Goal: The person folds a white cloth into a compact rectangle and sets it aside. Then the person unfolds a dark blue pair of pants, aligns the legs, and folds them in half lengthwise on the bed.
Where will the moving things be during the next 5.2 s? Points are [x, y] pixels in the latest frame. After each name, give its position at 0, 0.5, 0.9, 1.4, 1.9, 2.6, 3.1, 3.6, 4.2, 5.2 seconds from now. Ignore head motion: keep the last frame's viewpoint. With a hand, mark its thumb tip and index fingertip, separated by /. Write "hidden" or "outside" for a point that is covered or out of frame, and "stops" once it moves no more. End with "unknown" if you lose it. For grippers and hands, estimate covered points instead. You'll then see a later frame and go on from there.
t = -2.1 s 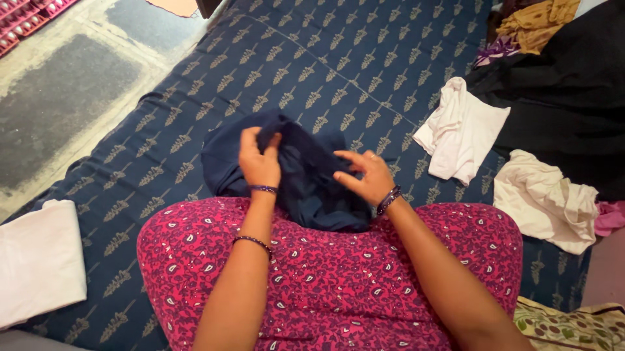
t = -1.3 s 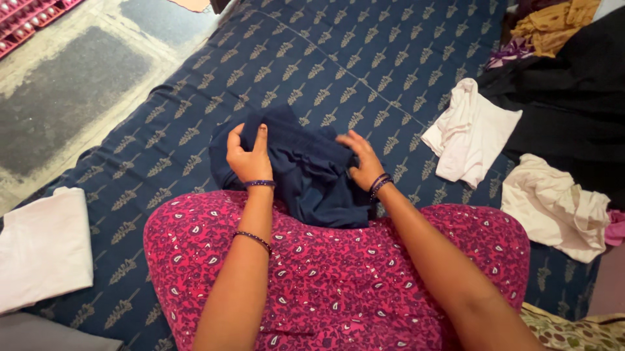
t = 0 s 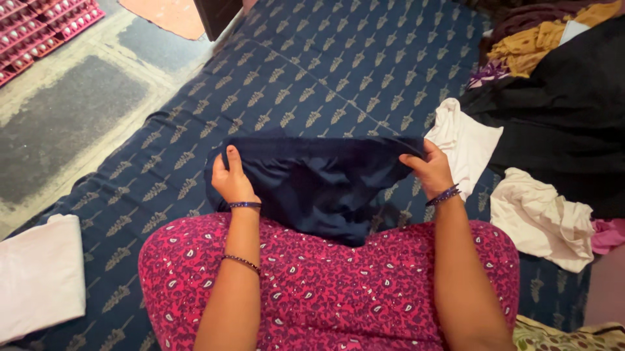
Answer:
dark blue pants: [308, 183] [311, 182] [308, 184] [303, 182] [309, 183] [326, 139] hidden hidden [492, 120] [374, 107]
left hand: [232, 146]/[235, 148] [256, 150]/[246, 133] [255, 151]/[248, 133] [258, 150]/[251, 133] [298, 204]/[295, 159] outside unknown
right hand: [401, 156]/[402, 139] [387, 175]/[410, 134] [406, 169]/[406, 164] [429, 145]/[432, 132] [378, 173]/[378, 151] outside unknown

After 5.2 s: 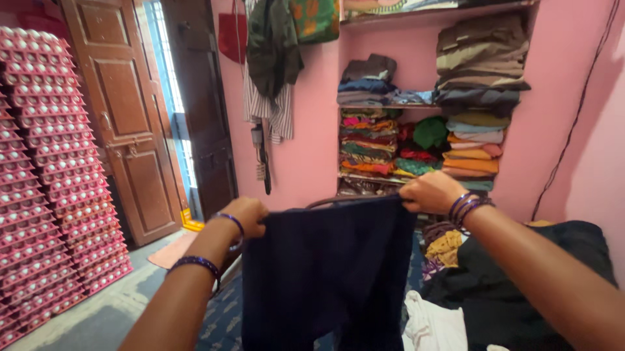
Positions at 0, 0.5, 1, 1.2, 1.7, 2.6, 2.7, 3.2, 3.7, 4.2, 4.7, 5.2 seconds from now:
dark blue pants: [330, 278] [337, 329] outside [329, 303] [324, 226] [318, 296] [319, 296] [317, 296] [317, 297] [315, 296] [316, 296] [310, 301]
left hand: [261, 229]/[258, 222] [271, 324]/[278, 318] [287, 327]/[288, 327] [265, 225]/[265, 228] [270, 290]/[267, 294] outside outside outside outside outside [280, 350]/[278, 346] outside/[278, 347]
right hand: [404, 207]/[415, 197] [415, 299]/[406, 289] [400, 310]/[389, 297] [393, 228]/[389, 213] [390, 276]/[392, 266] outside outside outside outside [378, 349]/[372, 341] outside [349, 350]/outside

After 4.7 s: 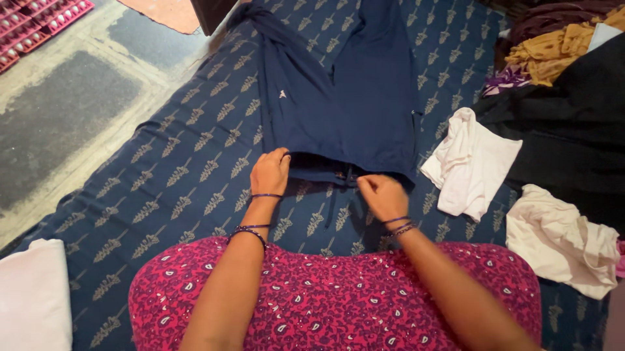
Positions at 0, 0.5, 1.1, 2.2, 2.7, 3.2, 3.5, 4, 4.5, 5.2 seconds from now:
dark blue pants: [339, 98] [330, 103] [326, 99] [332, 104] [341, 126] [336, 150] [339, 147] [339, 144] [340, 143] [346, 145]
left hand: [287, 155]/[285, 150] [286, 157]/[285, 152] [291, 163]/[298, 146] [283, 176]/[288, 171] [291, 214]/[297, 207] [266, 206]/[263, 204] [269, 198]/[257, 193] [265, 181]/[263, 181] [245, 163]/[245, 167] [318, 224]/[282, 175]
right hand: [362, 180]/[366, 175] [369, 165]/[360, 169] [394, 162]/[393, 156] [390, 194]/[393, 174] [413, 211]/[413, 216] [431, 208]/[422, 215] [413, 199]/[428, 192] [422, 192]/[438, 183] [413, 175]/[418, 162] [378, 160]/[391, 134]

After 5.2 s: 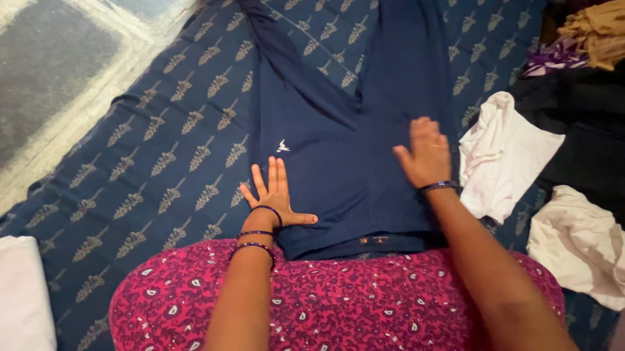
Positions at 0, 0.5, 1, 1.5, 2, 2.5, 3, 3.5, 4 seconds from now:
left hand: [317, 223]/[277, 160] [317, 216]/[288, 159] [319, 217]/[281, 159] [317, 214]/[278, 156] [320, 218]/[280, 158] [317, 216]/[276, 157] [319, 216]/[281, 157] [324, 212]/[318, 183] [333, 232]/[336, 226]
right hand: [394, 148]/[414, 117] [286, 195]/[268, 166] [290, 134]/[287, 101] [291, 105]/[306, 70] [374, 144]/[385, 111] [370, 185]/[399, 163] outside [518, 313]/[521, 293] [381, 232]/[366, 212]

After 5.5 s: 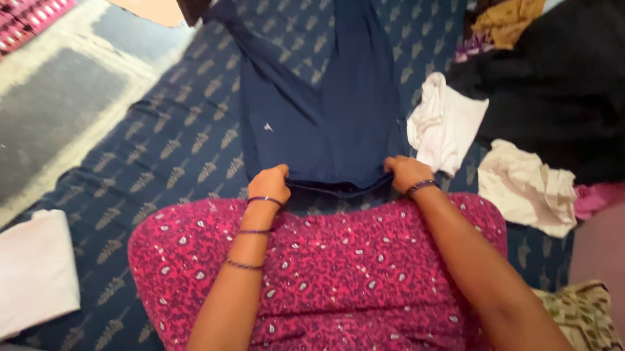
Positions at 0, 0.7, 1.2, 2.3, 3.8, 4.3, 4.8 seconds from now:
dark blue pants: [324, 109] [341, 231] [345, 216] [339, 203] [330, 196] [335, 203] [342, 205]
left hand: [282, 184]/[284, 175] [303, 336]/[328, 322] [245, 149]/[238, 148] [238, 158]/[234, 154] [239, 118]/[241, 117] [232, 115]/[234, 110] [233, 111]/[284, 116]
right hand: [397, 175]/[388, 170] [463, 318]/[443, 321] [287, 157]/[286, 152] [318, 159]/[322, 156] [316, 112]/[321, 92] [328, 113]/[331, 85] [367, 154]/[347, 147]

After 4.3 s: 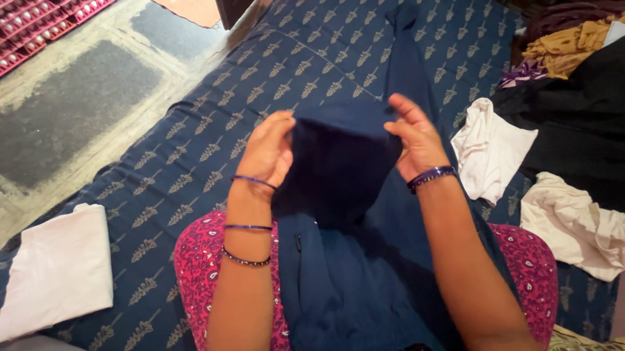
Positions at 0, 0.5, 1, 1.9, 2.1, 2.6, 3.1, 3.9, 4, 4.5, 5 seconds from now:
dark blue pants: [376, 214] [384, 216] [393, 220] [395, 223] [394, 223] [394, 230] [406, 244] [417, 256] [418, 254] [419, 260] [398, 230]
left hand: [289, 120]/[291, 114] [290, 115]/[340, 124] [293, 119]/[360, 143] [370, 165]/[375, 153] [365, 170]/[373, 152] [384, 171]/[386, 128] [382, 147]/[404, 142] [404, 110]/[409, 109] [399, 101]/[408, 80] [457, 134]/[464, 71] outside
right hand: [387, 125]/[391, 96] [419, 168]/[395, 159] [473, 174]/[393, 166] [435, 166]/[434, 134] [416, 174]/[417, 142] [416, 174]/[420, 155] [445, 180]/[442, 155] [490, 156]/[515, 140] [496, 142]/[529, 120] [570, 48]/[549, 33] [578, 11]/outside

